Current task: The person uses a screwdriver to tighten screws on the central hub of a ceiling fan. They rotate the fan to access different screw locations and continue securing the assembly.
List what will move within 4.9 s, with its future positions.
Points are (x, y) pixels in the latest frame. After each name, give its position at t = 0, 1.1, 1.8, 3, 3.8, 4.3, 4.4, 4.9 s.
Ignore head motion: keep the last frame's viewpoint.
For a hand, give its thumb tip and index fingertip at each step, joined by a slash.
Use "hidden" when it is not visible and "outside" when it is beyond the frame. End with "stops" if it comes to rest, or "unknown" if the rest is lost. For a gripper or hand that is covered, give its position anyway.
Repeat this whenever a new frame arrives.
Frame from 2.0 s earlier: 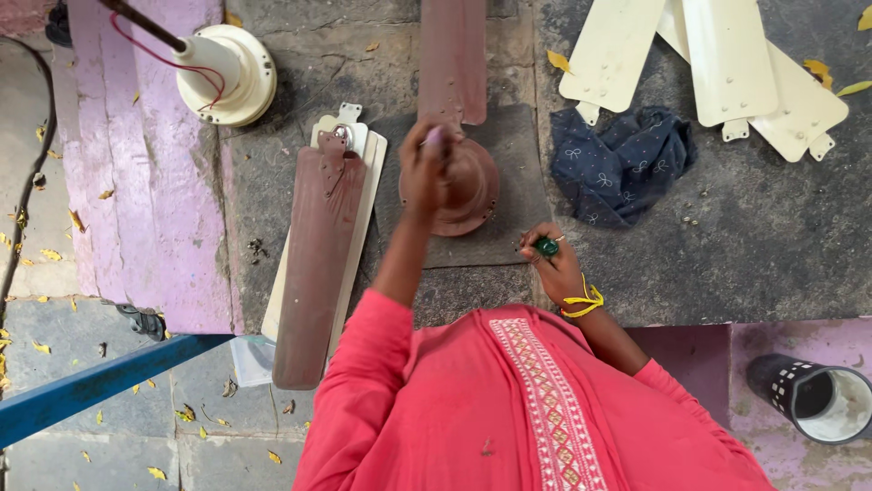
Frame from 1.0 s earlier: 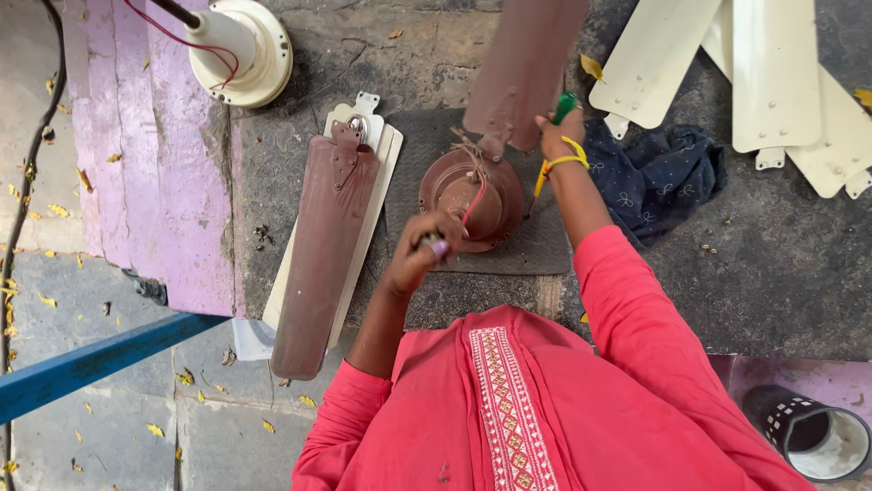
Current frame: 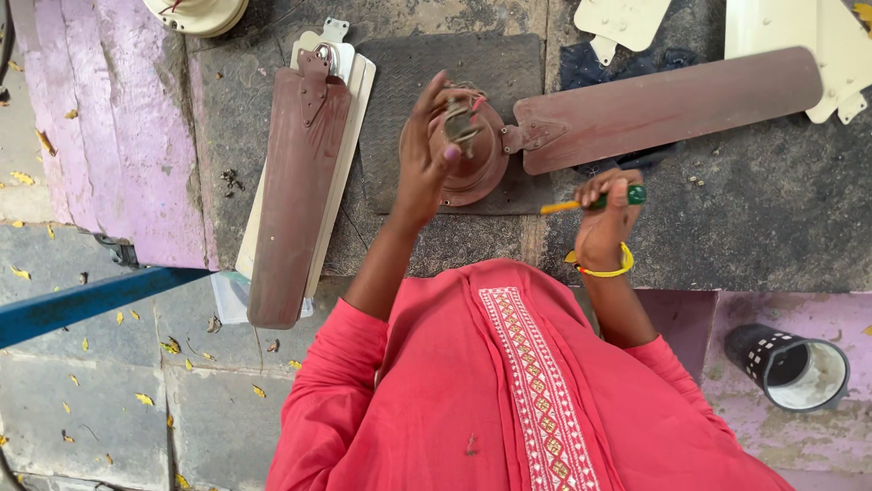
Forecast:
brown ceiling fan motor with one blade: (471, 153) (447, 162) (444, 161) (446, 154) (443, 150) (443, 148) (443, 149) (452, 153)
green-handled screwdriver with yellow shaft: (594, 202) (594, 133) (576, 188) (536, 163) (515, 142) (519, 139) (525, 139) (536, 159)
left hand: (457, 139)/(439, 87) (455, 225)/(408, 174) (449, 219)/(409, 158) (484, 212)/(492, 183) (499, 222)/(491, 180) (497, 227)/(493, 178) (496, 228)/(494, 179) (497, 239)/(505, 196)
right hand: (614, 186)/(610, 192) (581, 130)/(596, 127) (598, 201)/(589, 181) (571, 152)/(553, 159) (530, 127)/(529, 115) (542, 123)/(539, 117) (554, 116)/(549, 120) (592, 127)/(568, 162)

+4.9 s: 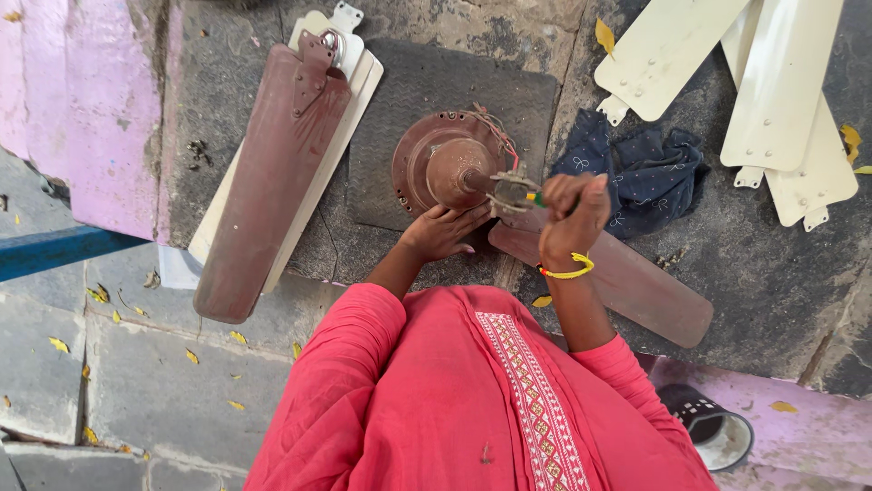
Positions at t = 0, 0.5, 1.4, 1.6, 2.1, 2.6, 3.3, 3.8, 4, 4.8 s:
green-handled screwdriver with yellow shaft: (540, 199) (543, 192) (535, 188) (534, 189) (533, 188) (541, 180) (542, 208) (543, 203) (532, 208) (525, 201)
left hand: (473, 250)/(491, 212) (473, 254)/(493, 211) (475, 246)/(494, 207) (476, 246)/(495, 206) (476, 244)/(495, 206) (479, 247)/(497, 208) (481, 249)/(500, 211) (485, 249)/(502, 211) (498, 240)/(501, 206) (524, 201)/(526, 189)
right hand: (603, 184)/(569, 208) (567, 173)/(554, 175) (575, 150)/(569, 159) (560, 147)/(569, 147) (549, 152)/(566, 157) (590, 146)/(589, 155) (545, 192)/(564, 203) (531, 184)/(551, 197) (516, 191)/(540, 196) (560, 192)/(550, 210)

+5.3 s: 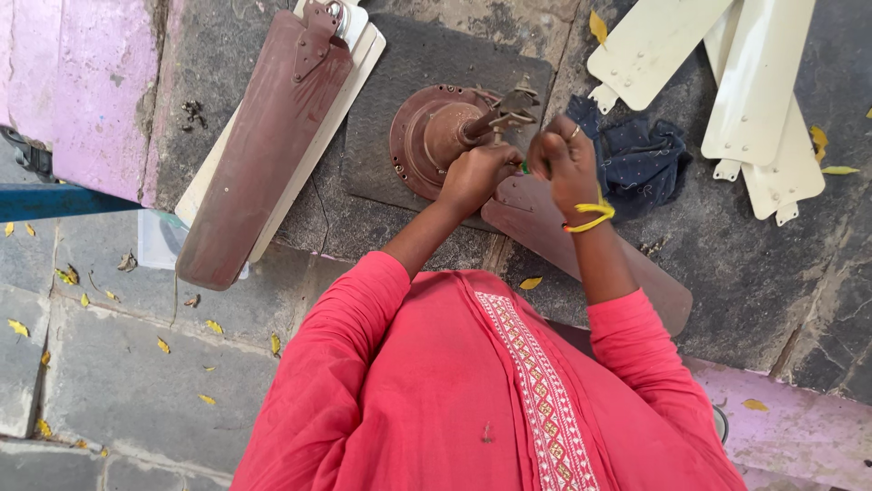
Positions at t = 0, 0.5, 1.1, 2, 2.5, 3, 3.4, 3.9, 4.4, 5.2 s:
brown ceiling fan motor with one blade: (448, 142) (448, 142) (448, 142) (450, 124) stops
green-handled screwdriver with yellow shaft: (525, 168) (523, 171) (524, 165) (526, 151) (536, 137) (539, 145) (535, 131) (536, 135) (540, 123) (541, 131)
left hand: (519, 170)/(520, 160) (516, 176)/(517, 163) (515, 176)/(518, 157) (499, 119)/(489, 105) stops
right hand: (558, 137)/(554, 154) (540, 146)/(541, 162) (533, 139)/(540, 145) (564, 150)/(544, 161) (576, 108)/(569, 133) (606, 109)/(594, 120) (571, 92)/(565, 107) (593, 86)/(589, 103) (574, 74)/(578, 84) (588, 77)/(597, 86)

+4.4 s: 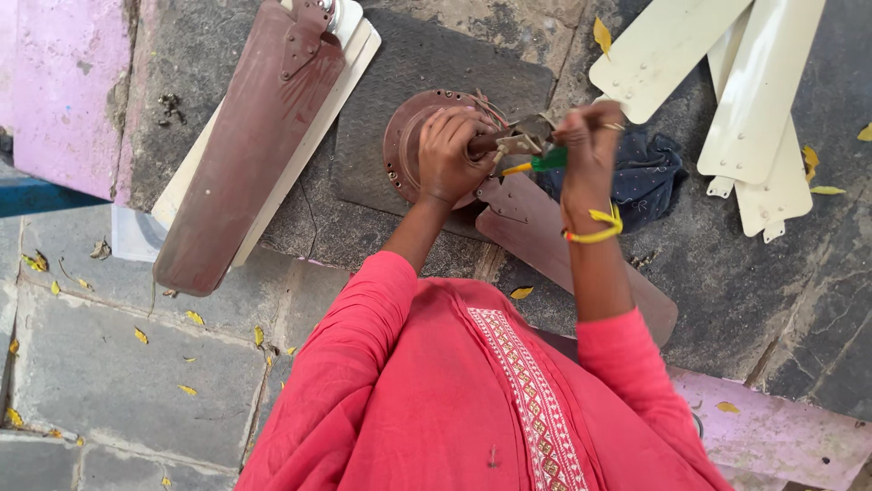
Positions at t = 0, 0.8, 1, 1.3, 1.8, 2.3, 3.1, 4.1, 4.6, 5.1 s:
green-handled screwdriver with yellow shaft: (540, 162) (540, 170) (526, 179) (532, 176) (532, 180) (528, 183) (538, 184) (526, 185) (530, 188) (537, 185)
right hand: (578, 117)/(581, 124) (593, 120)/(601, 129) (554, 140)/(579, 146) (534, 163)/(569, 165) (539, 186)/(554, 166) (553, 192)/(560, 185) (569, 188)/(583, 186) (553, 199)/(557, 190) (553, 197)/(562, 187) (568, 195)/(578, 192)

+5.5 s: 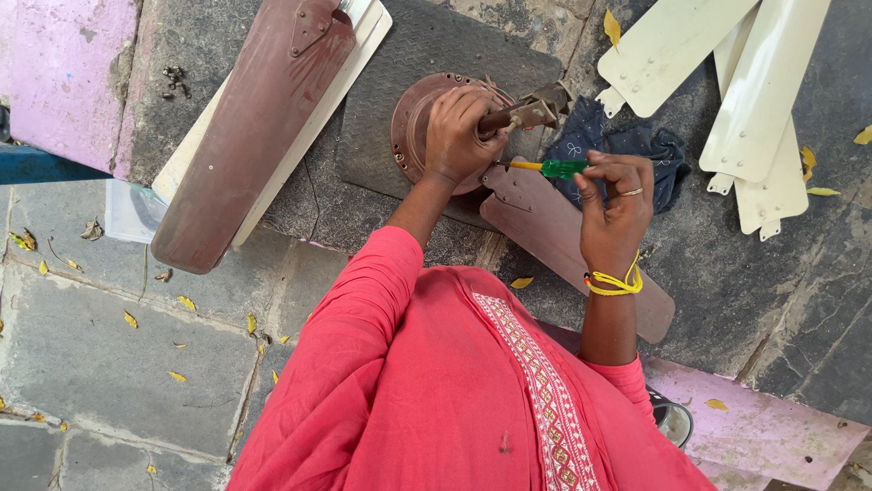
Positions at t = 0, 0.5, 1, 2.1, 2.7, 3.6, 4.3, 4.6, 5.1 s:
green-handled screwdriver with yellow shaft: (548, 168) (549, 162) (549, 164) (535, 165) (531, 157) (526, 158) (539, 218) (541, 230) (544, 231)
left hand: (503, 129)/(495, 116) (501, 130)/(493, 115) (499, 131)/(492, 115) (516, 187)/(524, 160) (521, 167)/(530, 141) (512, 159)/(511, 145) (474, 172)/(483, 152) (471, 160)/(470, 146) (479, 184)/(492, 153)
right hand: (578, 174)/(592, 173) (587, 172)/(598, 173) (580, 173)/(590, 169) (559, 181)/(558, 174) (548, 179)/(554, 155) (546, 179)/(544, 165) (552, 233)/(559, 222) (553, 245)/(559, 233) (553, 246)/(561, 232)

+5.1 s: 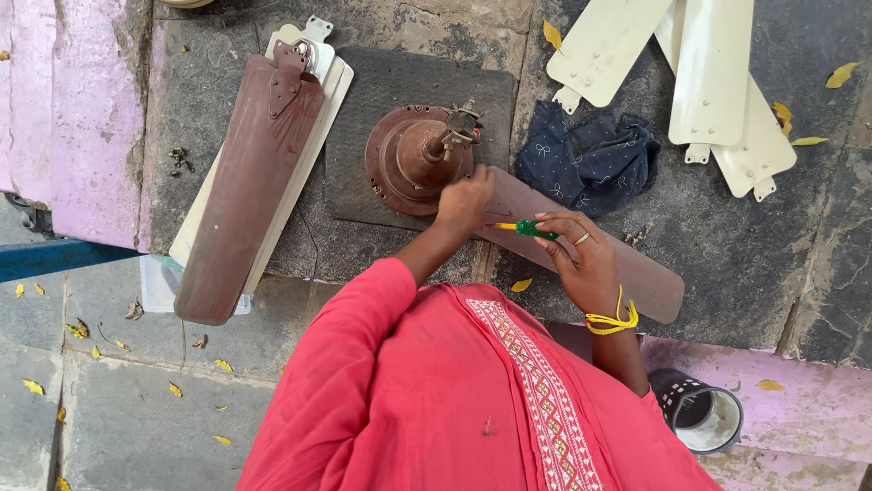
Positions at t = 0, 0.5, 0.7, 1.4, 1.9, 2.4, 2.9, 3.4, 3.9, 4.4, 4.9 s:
green-handled screwdriver with yellow shaft: (525, 228) (498, 237) (487, 237) (505, 235) (506, 233) (506, 231) (527, 222) (546, 225) (530, 210) (516, 191) (511, 192)
small metal screw: hidden (483, 206) (486, 204) (501, 225) (504, 225) (571, 215) (595, 231) hidden hidden hidden hidden
left hand: (479, 208)/(484, 177) (479, 207)/(486, 202) (480, 208)/(487, 202) (489, 226)/(494, 220) (497, 239)/(503, 216) (512, 245)/(517, 221) (536, 232)/(533, 210) (548, 238)/(560, 218) (478, 216)/(478, 196) (446, 241)/(448, 207) (439, 243)/(442, 207)
right hand: (537, 240)/(540, 225) (512, 250)/(513, 235) (497, 249)/(496, 236) (507, 232)/(511, 226) (512, 228)/(514, 223) (572, 216)/(577, 214) (603, 227)/(605, 230) (551, 242)/(561, 238) (520, 213)/(529, 204) (513, 193)/(519, 187) (505, 195)/(510, 188)

